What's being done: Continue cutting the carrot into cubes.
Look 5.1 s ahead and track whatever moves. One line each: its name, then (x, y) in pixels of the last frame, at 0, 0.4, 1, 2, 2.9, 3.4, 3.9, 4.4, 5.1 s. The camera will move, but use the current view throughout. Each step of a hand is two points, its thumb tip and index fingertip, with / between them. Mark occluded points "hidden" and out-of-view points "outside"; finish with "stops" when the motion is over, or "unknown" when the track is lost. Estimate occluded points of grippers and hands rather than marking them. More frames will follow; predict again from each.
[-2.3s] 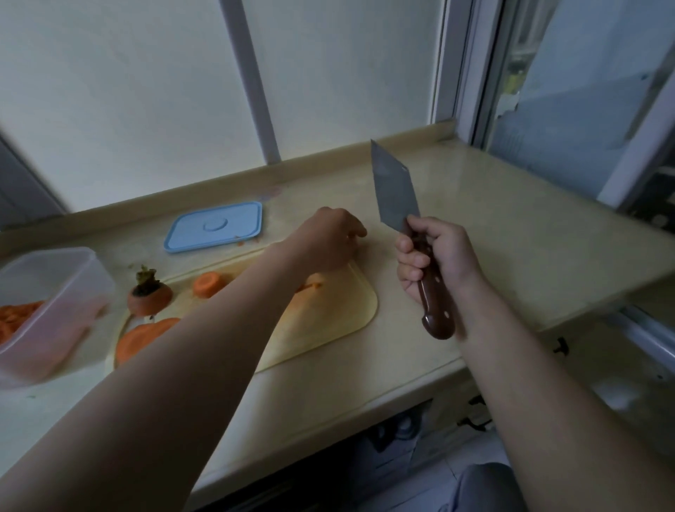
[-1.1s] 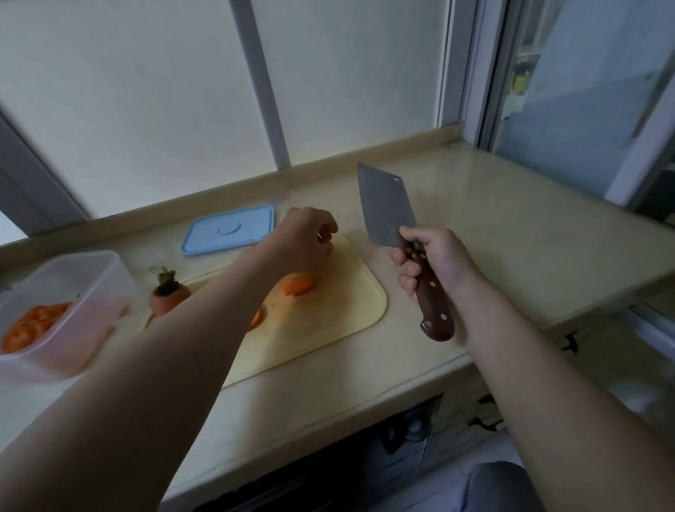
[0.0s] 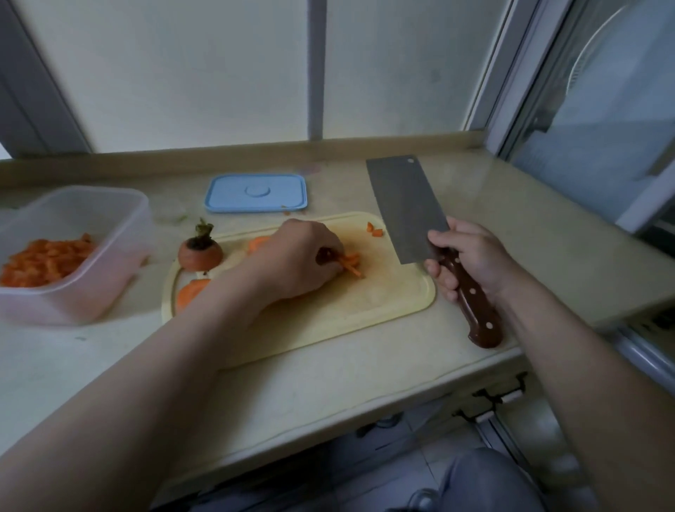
cleaver with brown handle: (424, 236) (421, 237) (400, 267) (363, 256) (371, 263) (371, 267) (371, 243) (393, 261) (403, 248)
bunch of cut carrot pieces: (347, 261) (341, 269) (335, 267) (323, 275) (315, 278) (318, 276) (323, 275) hidden hidden
left hand: (339, 262)/(345, 251) (347, 272)/(351, 265) (350, 261)/(348, 254) (334, 263)/(337, 256) (325, 263)/(333, 260) (326, 261)/(331, 260) (310, 252)/(318, 256) (265, 234)/(285, 226) (297, 289)/(313, 251)
right hand: (426, 234)/(421, 236) (425, 236)/(423, 238) (402, 256)/(393, 256) (376, 257)/(370, 259) (382, 255)/(375, 257) (381, 262)/(376, 268) (390, 239)/(380, 245) (403, 252)/(394, 247) (414, 242)/(401, 233)

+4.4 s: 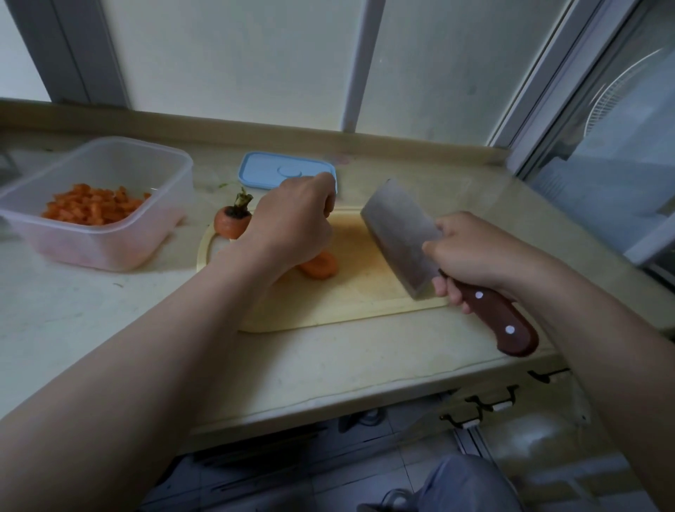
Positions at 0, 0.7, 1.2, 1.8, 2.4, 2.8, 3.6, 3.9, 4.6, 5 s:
cleaver with brown handle: (422, 257) (433, 245) (437, 259) (433, 258) (440, 250) (425, 260) (408, 237) (423, 257) (416, 250) (402, 251)
large carrot slice: (317, 265) (324, 259) (362, 255) (378, 258) (381, 259) (381, 259) (379, 257) (378, 260) stops
left hand: (306, 212)/(326, 208) (329, 269)/(346, 236) (368, 262)/(355, 253) (374, 266)/(368, 259) (383, 261)/(372, 262) (382, 263)/(370, 263) (372, 260)/(365, 264) (372, 257)/(366, 263) (367, 255)/(362, 262) (365, 255)/(364, 262)
right hand: (435, 249)/(423, 243) (446, 240)/(433, 231) (445, 248)/(436, 252) (441, 248)/(437, 253) (451, 239)/(444, 240) (430, 252)/(431, 256) (425, 234)/(416, 236) (431, 249)/(427, 253) (426, 241)/(419, 240) (415, 251)/(408, 253)

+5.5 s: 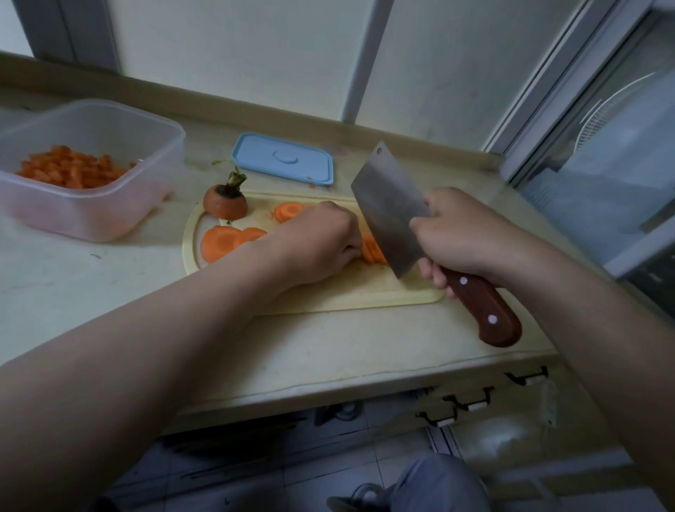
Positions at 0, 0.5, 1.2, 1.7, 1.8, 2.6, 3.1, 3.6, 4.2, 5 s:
cleaver with brown handle: (408, 230) (403, 251) (382, 242) (448, 225) (453, 233) (457, 247) (448, 243) (427, 234) (459, 247) (465, 250)
large carrot slice: (370, 250) (363, 256) (362, 255) (373, 248) (374, 246) (392, 253) (384, 254) stops
left hand: (357, 249)/(351, 255) (355, 249)/(354, 256) (355, 250)/(355, 253) (358, 245)/(358, 230) (370, 259)/(376, 222) (383, 258)/(370, 263) (368, 260)/(368, 259) (376, 181)/(411, 194) (350, 224)/(373, 208) (359, 224)/(374, 213)
right hand: (422, 230)/(410, 228) (413, 242)/(410, 241) (399, 244)/(395, 251) (456, 222)/(439, 225) (462, 229)/(447, 232) (467, 247)/(450, 248) (459, 244)/(444, 244) (436, 230)/(424, 235) (467, 243)/(457, 246) (475, 247)/(460, 249)

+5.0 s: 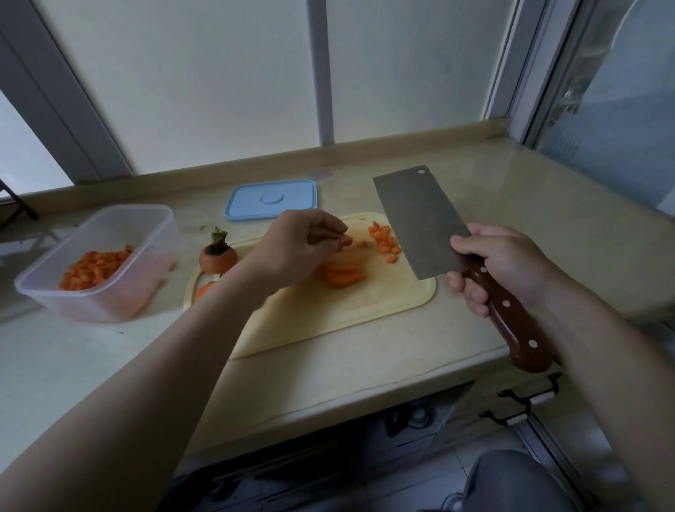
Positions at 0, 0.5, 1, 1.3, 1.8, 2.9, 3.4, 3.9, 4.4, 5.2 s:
cleaver with brown handle: (440, 245) (429, 261) (396, 274) (384, 270) (387, 269) (395, 263) (392, 269) (389, 270) (368, 269) (377, 266)
large carrot slice: (343, 274) (343, 275) (333, 275) (332, 270) (333, 269) (327, 273) (329, 275) (329, 276) (329, 276) (324, 279)
left hand: (331, 246)/(343, 232) (328, 268)/(344, 246) (344, 274)/(337, 273) (342, 271)/(328, 282) (346, 269)/(347, 267) (336, 272)/(340, 256) (339, 275)/(336, 275) (340, 274)/(340, 274) (343, 271)/(349, 260) (330, 271)/(330, 269)
right hand: (448, 240)/(436, 244) (440, 260)/(423, 260) (403, 265)/(402, 273) (397, 265)/(390, 268) (393, 262)/(388, 264) (397, 252)/(398, 263) (393, 256)/(394, 264) (393, 258)/(396, 276) (378, 265)/(378, 273) (379, 254)/(381, 258)

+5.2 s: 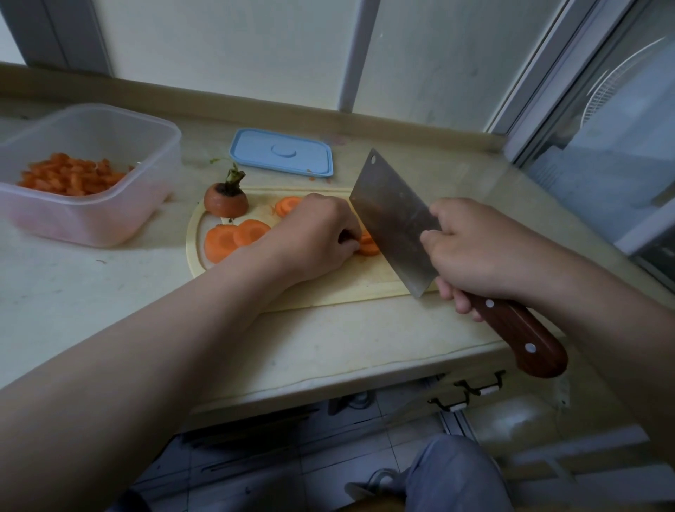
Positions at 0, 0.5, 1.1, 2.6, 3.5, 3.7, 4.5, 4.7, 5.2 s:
cleaver with brown handle: (419, 243) (401, 246) (411, 229) (398, 235) (383, 234) (406, 228) (445, 219) (444, 225) (438, 233)
large carrot slice: (366, 245) (363, 244) (366, 244) (357, 243) (354, 243) (361, 239) (389, 237) stops
left hand: (357, 240)/(354, 239) (355, 242)/(356, 239) (350, 239)/(351, 240) (342, 235)/(347, 238) (339, 236)/(341, 240) (341, 237)/(341, 242) (358, 225)/(365, 219) (372, 219)/(384, 192) (338, 175)/(346, 192)
right hand: (426, 232)/(422, 236) (414, 245)/(410, 252) (420, 223)/(415, 215) (408, 227)/(404, 224) (401, 230)/(393, 237) (422, 224)/(417, 231) (462, 218)/(439, 215) (458, 225)/(436, 226) (451, 232)/(440, 236)

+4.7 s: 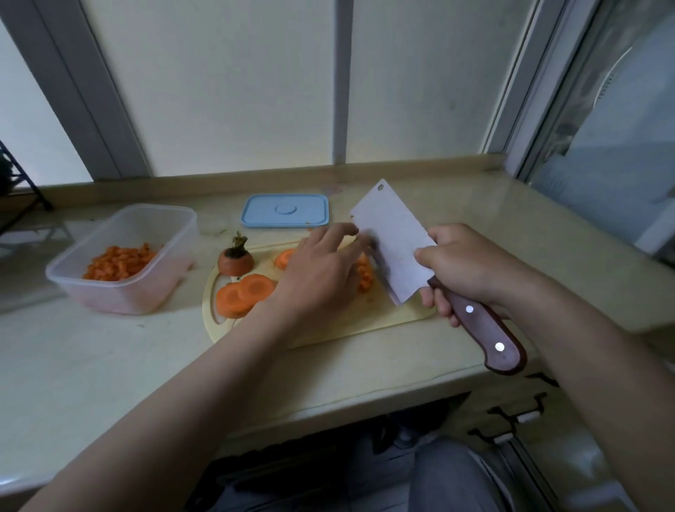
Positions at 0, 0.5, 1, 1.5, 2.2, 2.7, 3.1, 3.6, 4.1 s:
cleaver with brown handle: (413, 259) (406, 267) (412, 266) (412, 273) (389, 282) (383, 319) (411, 272) (415, 258) (403, 283)
large carrot slice: (364, 274) (364, 274) (364, 274) (364, 274) (349, 280) hidden hidden hidden hidden
small carrot slice: (286, 259) (286, 259) (286, 259) (286, 259) (286, 259) (286, 259) (286, 259) (311, 256) (341, 277)
left hand: (350, 261)/(362, 235) (316, 229)/(328, 240) (318, 232)/(352, 246) (305, 226)/(318, 227) (271, 248)/(286, 240) (240, 251)/(252, 238) (271, 255)/(282, 240) (320, 259)/(317, 252) (333, 280)/(331, 283)
right hand: (425, 257)/(406, 261) (418, 264)/(408, 269) (421, 263)/(414, 266) (420, 271)/(409, 272) (404, 285)/(384, 280) (395, 314)/(376, 296) (426, 264)/(405, 257) (427, 255)/(410, 261) (414, 273)/(407, 284)

